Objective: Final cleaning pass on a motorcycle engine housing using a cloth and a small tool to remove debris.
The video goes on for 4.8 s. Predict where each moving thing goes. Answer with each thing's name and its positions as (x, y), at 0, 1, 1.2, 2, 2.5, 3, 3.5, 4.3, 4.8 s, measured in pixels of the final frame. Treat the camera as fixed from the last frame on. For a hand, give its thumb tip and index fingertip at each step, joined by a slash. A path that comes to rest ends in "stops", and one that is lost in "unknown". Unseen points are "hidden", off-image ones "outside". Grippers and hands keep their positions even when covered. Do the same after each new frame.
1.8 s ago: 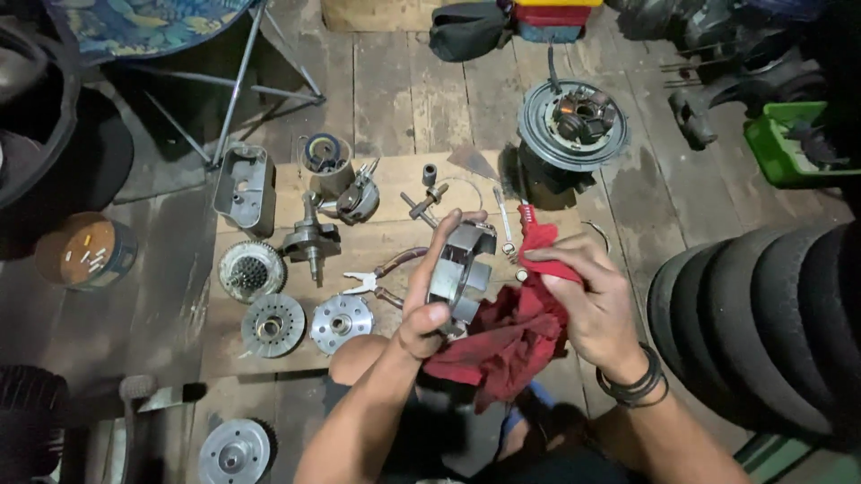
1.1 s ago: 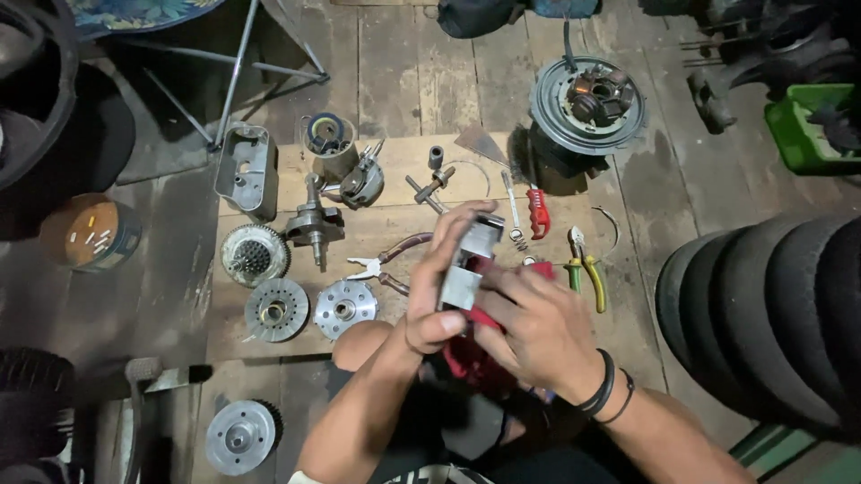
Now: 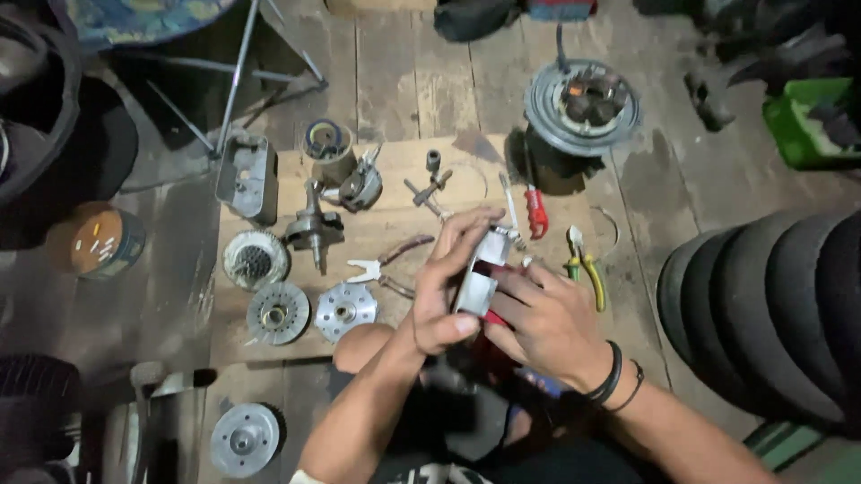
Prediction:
gray metal clutch basket with round holes: (484, 273) (456, 273) (470, 292) (469, 279) (467, 284) (474, 278) (467, 281) (466, 283) (471, 288)
red cloth: (492, 336) (510, 325) (509, 333) (530, 291) (501, 282) (502, 322) (517, 271) (505, 282) (500, 308)
left hand: (474, 330)/(498, 225) (453, 325)/(447, 228) (482, 374)/(471, 290) (460, 321)/(458, 209) (486, 330)/(474, 243) (489, 330)/(480, 241) (487, 326)/(476, 242) (485, 334)/(476, 243) (489, 334)/(487, 252)
right hand: (489, 315)/(491, 299) (526, 301)/(517, 286) (511, 296)/(504, 288) (524, 309)/(525, 289) (500, 302)/(499, 277) (506, 321)/(498, 310) (501, 308)/(495, 285) (493, 312)/(486, 300) (495, 317)/(493, 296)

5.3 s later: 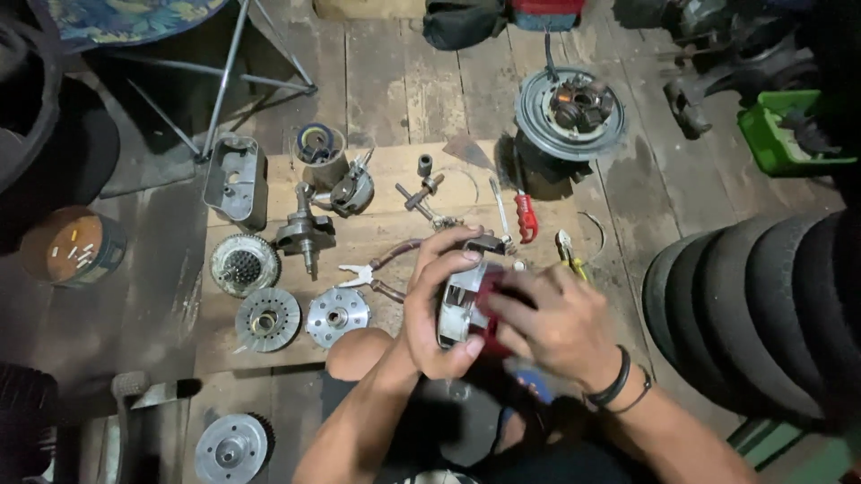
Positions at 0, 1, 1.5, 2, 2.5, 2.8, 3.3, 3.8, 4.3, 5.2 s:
gray metal clutch basket with round holes: (465, 296) (457, 289) (453, 264) (487, 275) (455, 272) (463, 290) (451, 286) (453, 288) (448, 280) (464, 282)
red cloth: (492, 307) (502, 333) (513, 325) (550, 302) (543, 309) (484, 309) (504, 340) (490, 285) (507, 332) (489, 322)
left hand: (481, 342)/(479, 258) (469, 359)/(441, 240) (373, 264)/(402, 196) (520, 319)/(520, 270) (460, 327)/(420, 206) (480, 345)/(472, 236) (438, 324)/(444, 219) (463, 330)/(453, 229) (425, 309)/(433, 214) (480, 330)/(477, 223)
right hand: (491, 314)/(489, 293) (526, 288)/(511, 275) (536, 289)/(521, 277) (579, 272)/(567, 259) (602, 280)/(592, 267) (491, 321)/(484, 298) (536, 308)/(523, 299) (483, 313)/(491, 311) (536, 299)/(519, 285) (487, 307)/(483, 301)

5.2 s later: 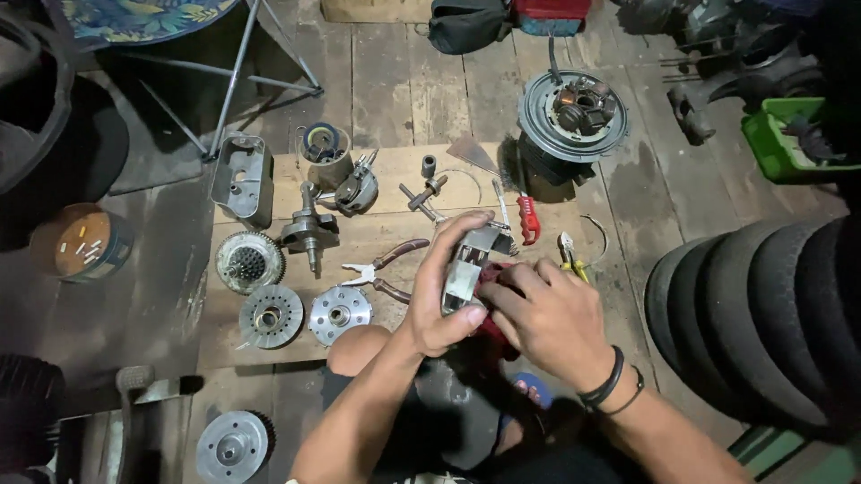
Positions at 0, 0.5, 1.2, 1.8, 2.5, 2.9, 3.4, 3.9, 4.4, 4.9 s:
gray metal clutch basket with round holes: (471, 273) (480, 287) (466, 287) (462, 288) (470, 290) (471, 300) (481, 311) (476, 305) (480, 303) (459, 291)
red cloth: (494, 316) (490, 328) (487, 306) (482, 321) (512, 351) (523, 316) (514, 297) (498, 315) (505, 313) (525, 311)
left hand: (486, 321)/(484, 216) (472, 334)/(496, 248) (462, 332)/(474, 247) (467, 350)/(467, 252) (470, 347)/(444, 246) (478, 383)/(450, 230) (507, 374)/(490, 264) (498, 372)/(483, 250) (501, 368)/(488, 248) (471, 361)/(454, 237)
right hand: (492, 301)/(488, 295) (491, 327)/(488, 307) (495, 312)/(481, 286) (494, 331)/(479, 322) (520, 288)/(509, 273) (533, 282)/(523, 270) (503, 332)/(503, 313) (500, 309)/(496, 310) (506, 297)/(505, 300) (555, 293)/(539, 287)

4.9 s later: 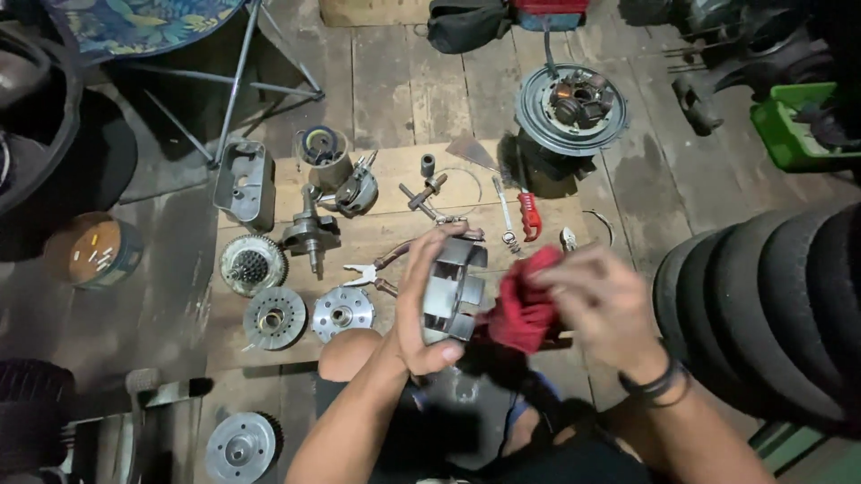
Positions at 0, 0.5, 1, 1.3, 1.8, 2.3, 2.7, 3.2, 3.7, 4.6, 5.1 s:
gray metal clutch basket with round holes: (453, 288) (455, 303) (461, 297) (460, 288) (468, 293) (426, 330) (398, 359) (448, 328) (439, 286) (418, 286) (421, 273)
red cloth: (525, 307) (519, 311) (487, 340) (491, 338) (507, 330) (528, 321) (534, 328) (512, 368) (508, 309) (500, 315) (506, 307)
left hand: (467, 356)/(447, 234) (486, 368)/(450, 257) (492, 365)/(453, 255) (490, 348)/(463, 240) (496, 346)/(470, 244) (443, 392)/(391, 273) (311, 442)/(312, 258) (418, 400)/(406, 278) (400, 327)/(421, 241) (350, 302)/(395, 208) (352, 249)/(403, 242)
right hand: (555, 287)/(538, 283) (543, 289)/(542, 277) (468, 294)/(479, 285) (484, 309)/(496, 291) (489, 321)/(503, 306) (542, 280)/(568, 257) (550, 266)/(577, 252) (509, 314)/(500, 287) (504, 285)/(504, 263) (502, 275)/(501, 255) (512, 266)/(514, 247)

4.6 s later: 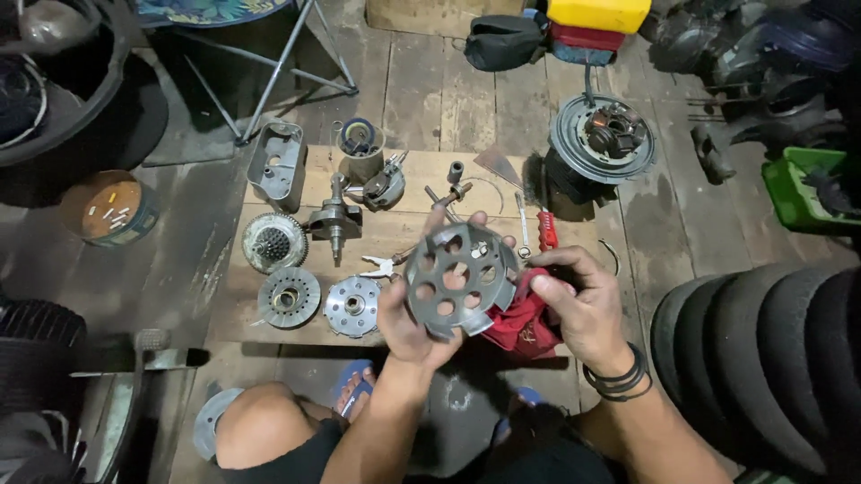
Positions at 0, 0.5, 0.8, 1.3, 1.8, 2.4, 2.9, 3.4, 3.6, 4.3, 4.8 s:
gray metal clutch basket with round holes: (459, 278) (453, 270) (375, 256) (77, 312) (115, 300) (187, 287) (187, 285) (204, 285) (208, 285) (203, 292) (217, 289)
red cloth: (525, 320) (531, 313) (521, 308) (483, 187) (369, 201) (376, 220) stops
silver clutch plate with center hub: (354, 305) (354, 305) (354, 305) (354, 305) (354, 305) (350, 296) (357, 276) (401, 265) (407, 268) stops
left hand: (395, 284)/(443, 202) (392, 236)/(438, 238) (298, 242)/(343, 220) outside (19, 319)/(66, 279) (112, 272)/(160, 266) (114, 269)/(165, 267) (127, 265)/(175, 264) (131, 270)/(175, 268) (125, 269)/(172, 256) (134, 269)/(185, 267)
right hand: (530, 282)/(531, 263) (540, 275)/(542, 257) (574, 256)/(575, 242) (636, 40)/outside (417, 108)/(409, 91) (360, 306)/(363, 286) (372, 285)/(375, 267) (428, 245)/(420, 253) (437, 239)/(420, 250) (444, 233)/(420, 243) (444, 238)/(419, 243)

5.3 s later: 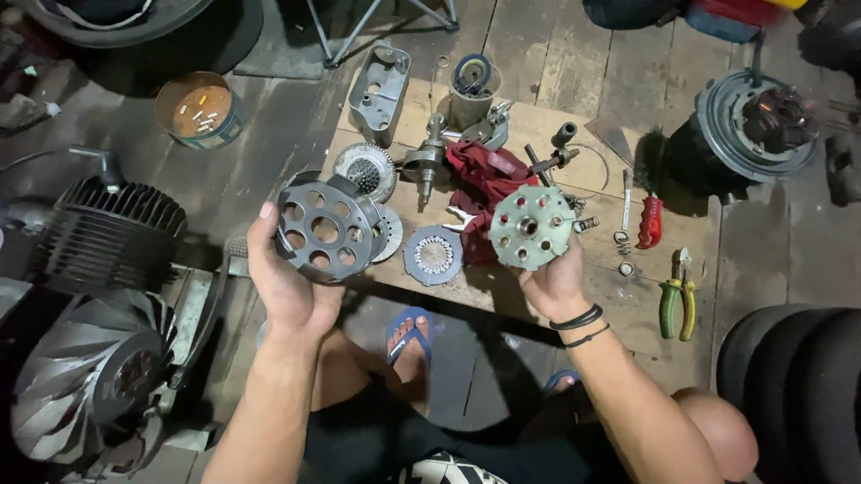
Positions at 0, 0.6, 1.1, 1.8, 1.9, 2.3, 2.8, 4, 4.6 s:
gray metal clutch basket with round holes: (327, 229) (277, 237) (272, 228) (279, 216) (275, 216) (264, 214) (270, 215) (273, 213) (320, 240)
silver clutch plate with center hub: (530, 227) (462, 233) (355, 226) (365, 211) (363, 212) (387, 201) (355, 223) (394, 221) (428, 221)
left hand: (262, 195)/(302, 198) (207, 212)/(258, 207) (204, 207)/(253, 204) (201, 199)/(241, 198) (195, 202)/(233, 203) (192, 195)/(229, 200) (202, 204)/(236, 206) (211, 196)/(244, 190) (279, 217)/(292, 234)
right hand: (550, 218)/(531, 220) (481, 234)/(476, 227) (362, 234)/(376, 221) (377, 225)/(384, 214) (381, 224)/(390, 212) (402, 211)/(415, 202) (368, 236)/(375, 221) (413, 238)/(420, 219) (445, 235)/(450, 214)

